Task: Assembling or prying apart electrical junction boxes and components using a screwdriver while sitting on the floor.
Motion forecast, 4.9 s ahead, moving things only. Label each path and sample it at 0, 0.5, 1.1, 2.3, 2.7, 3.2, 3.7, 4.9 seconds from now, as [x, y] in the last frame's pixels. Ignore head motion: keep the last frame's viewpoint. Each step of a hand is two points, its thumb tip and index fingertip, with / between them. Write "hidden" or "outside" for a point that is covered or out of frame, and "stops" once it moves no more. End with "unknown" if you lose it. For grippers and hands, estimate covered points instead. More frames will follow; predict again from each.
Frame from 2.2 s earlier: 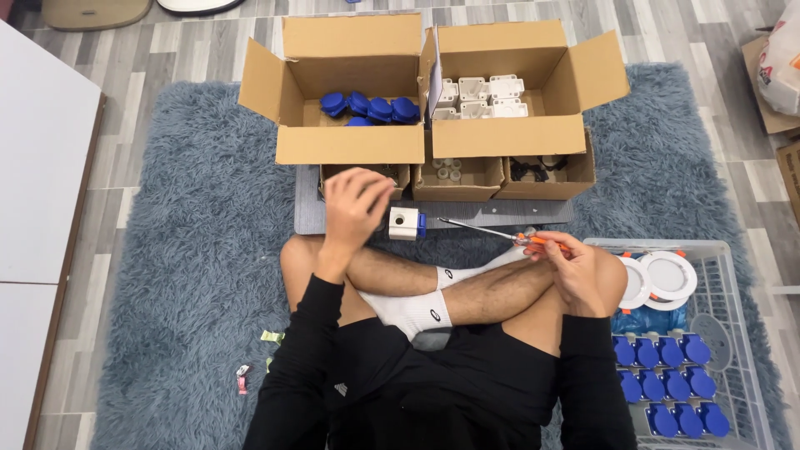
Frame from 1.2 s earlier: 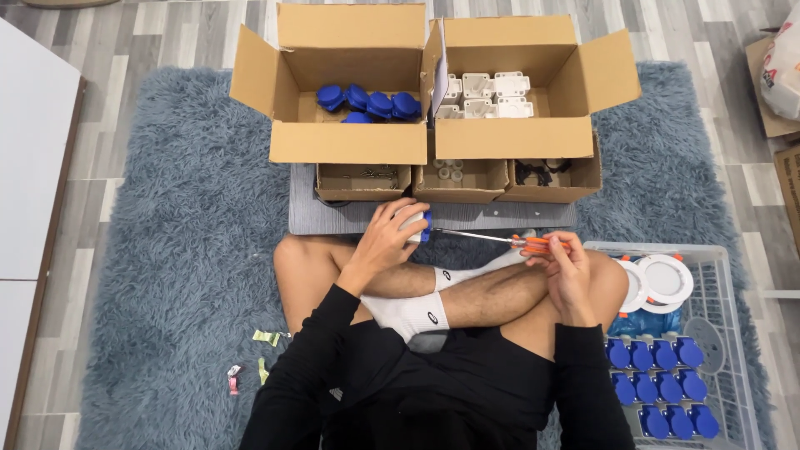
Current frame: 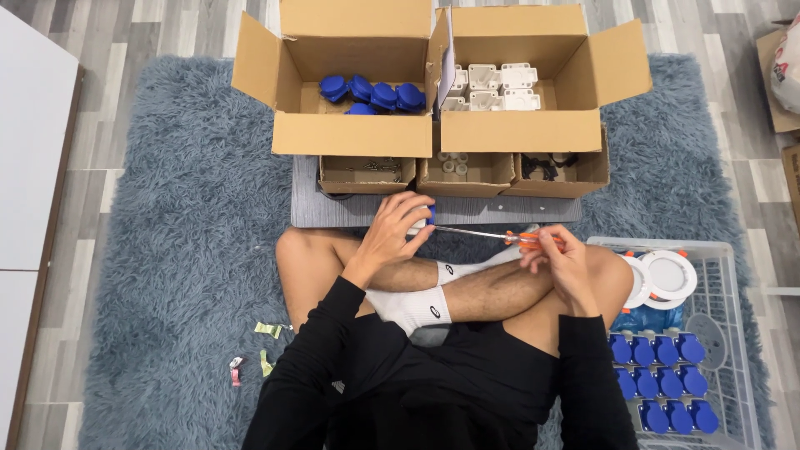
right hand: [544, 230]/[534, 232] [541, 227]/[523, 232] [536, 230]/[523, 237] [534, 243]/[529, 236] [541, 232]/[524, 236] [538, 235]/[520, 240] [536, 236]/[523, 234] [524, 252]/[530, 228]

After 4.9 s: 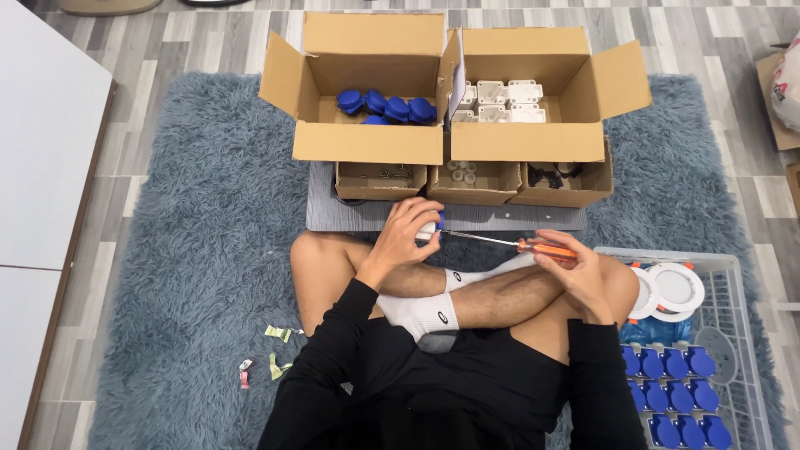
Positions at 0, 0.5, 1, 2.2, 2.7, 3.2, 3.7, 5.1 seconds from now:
left hand: [438, 234]/[439, 222] [449, 233]/[452, 225] [415, 194]/[404, 194] [437, 238]/[444, 215] [444, 235]/[441, 228] [443, 236]/[444, 228] [443, 235]/[444, 228] [435, 237]/[443, 229]
right hand: [532, 259]/[538, 235] [546, 254]/[544, 243] [557, 257]/[554, 247] [565, 244]/[555, 240] [556, 248]/[549, 244] [556, 242]/[545, 244] [540, 254]/[541, 241] [546, 239]/[531, 244]

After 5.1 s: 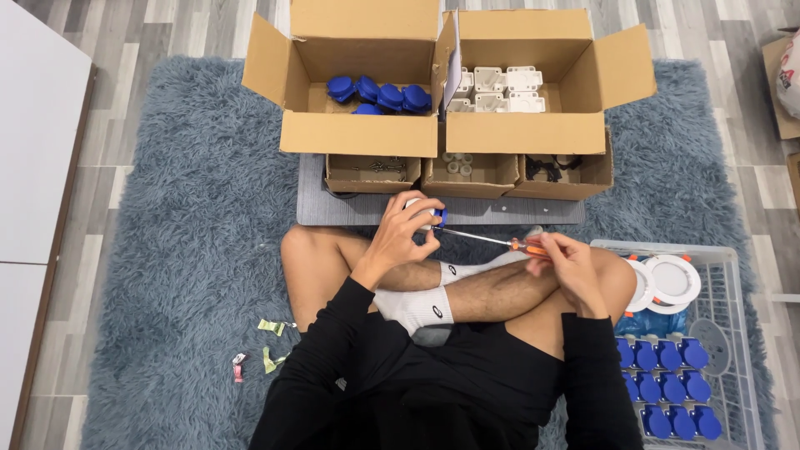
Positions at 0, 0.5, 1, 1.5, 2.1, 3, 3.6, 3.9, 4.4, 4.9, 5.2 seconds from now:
orange-handled screwdriver: [514, 245] [515, 245] [522, 246] [529, 247] [530, 241] [530, 241] [525, 244] [524, 244] [522, 241] [521, 235] [522, 234]
left hand: [430, 232]/[438, 224] [432, 231]/[437, 223] [437, 228]/[440, 220] [443, 223]/[449, 220] [387, 178]/[382, 178] [437, 239]/[442, 214] [444, 231]/[441, 217] [440, 229]/[444, 216] stops
right hand: [544, 233]/[529, 237] [544, 233]/[529, 243] [546, 244]/[540, 243] [554, 246]/[547, 245] [555, 246]/[550, 237] [569, 245]/[562, 236] [564, 245]/[560, 239] [562, 245]/[558, 238] [561, 243]/[555, 237] [552, 221]/[549, 236] [540, 245]/[543, 229]

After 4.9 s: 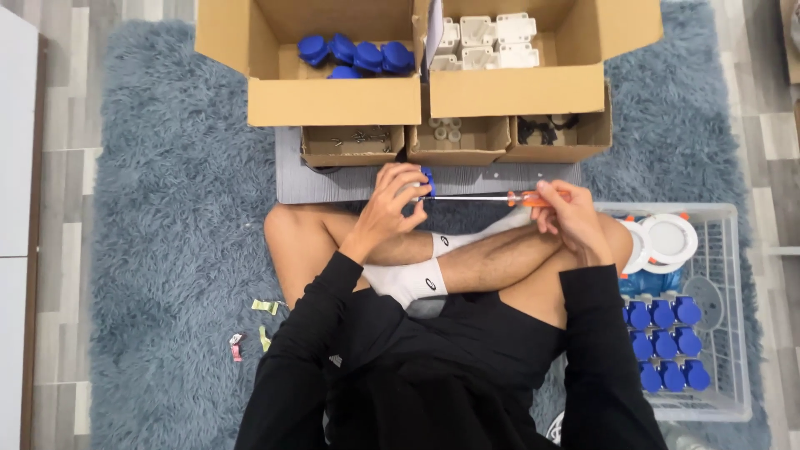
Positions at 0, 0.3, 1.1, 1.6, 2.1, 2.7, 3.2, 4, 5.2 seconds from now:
orange-handled screwdriver: [511, 199] [512, 198] [520, 211] [496, 262] [475, 293] [479, 298] stops
blue lidded socket: [426, 183] [427, 182] [427, 177] [425, 183] [421, 183] [417, 177] [412, 179] [420, 220] [381, 278]
left hand: [422, 199]/[431, 188] [421, 197]/[431, 186] [427, 192]/[437, 183] [363, 151]/[365, 148] [409, 191]/[414, 177] [399, 200]/[424, 185] [407, 203]/[421, 183] [429, 242]/[434, 220] [403, 289]/[392, 254]
right hand: [544, 182]/[541, 198] [531, 209]/[534, 191] [548, 202]/[534, 205] [518, 249]/[508, 251] [480, 292]/[479, 286] [492, 298]/[481, 289] [500, 306]/[491, 293] [448, 267]/[443, 254] [571, 146]/[566, 148]

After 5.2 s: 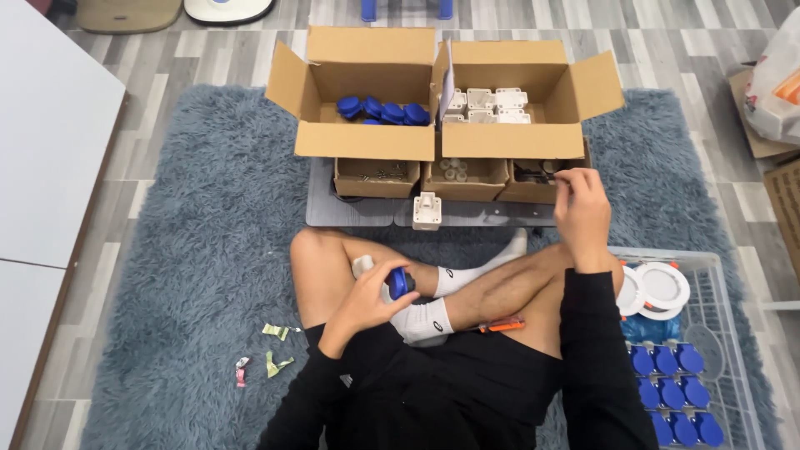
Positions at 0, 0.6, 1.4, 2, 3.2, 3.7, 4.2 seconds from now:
blue lidded socket: [399, 284] [322, 267] stops
left hand: [417, 297]/[410, 264] [335, 265]/[326, 245] [324, 264]/[321, 250] stops
right hand: [561, 180]/[557, 180] [371, 287]/[372, 281] [358, 275]/[358, 266] [367, 268]/[367, 265] [372, 276]/[371, 276] [367, 271]/[366, 270] [366, 271]/[364, 268]

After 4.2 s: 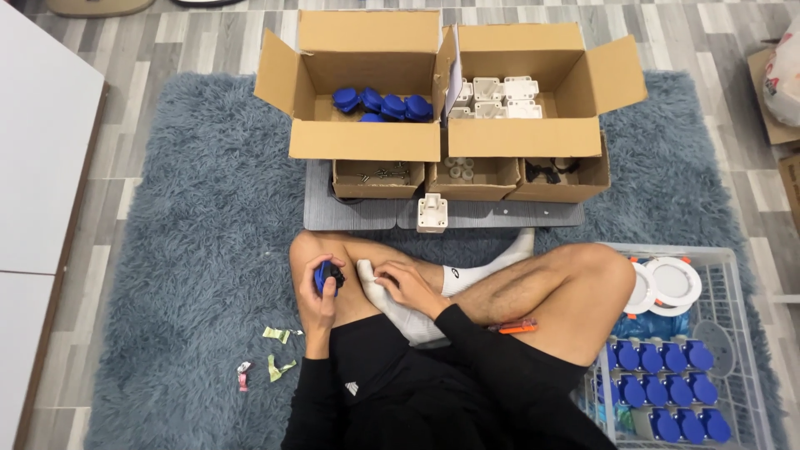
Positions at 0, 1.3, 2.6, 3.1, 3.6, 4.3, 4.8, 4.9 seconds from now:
orange-handled screwdriver: [501, 329] hidden [478, 359] [522, 333] [532, 357] [529, 379] [533, 390] [531, 390]
blue lidded socket: [326, 278] [405, 275] [442, 264] [440, 277] [416, 307] [418, 327] stops
left hand: [331, 275]/[332, 256] [415, 274]/[420, 263] [453, 265]/[433, 277] [442, 264]/[454, 270] [428, 311]/[424, 289] [428, 312]/[431, 314] [428, 322]/[430, 325] [427, 322]/[430, 326]
right hand: [376, 280]/[373, 277] [476, 327]/[485, 313] [490, 358]/[496, 352] [533, 348]/[523, 335] [519, 352]/[518, 334] [516, 362]/[515, 344] [521, 365]/[523, 348] [520, 370]/[522, 348]

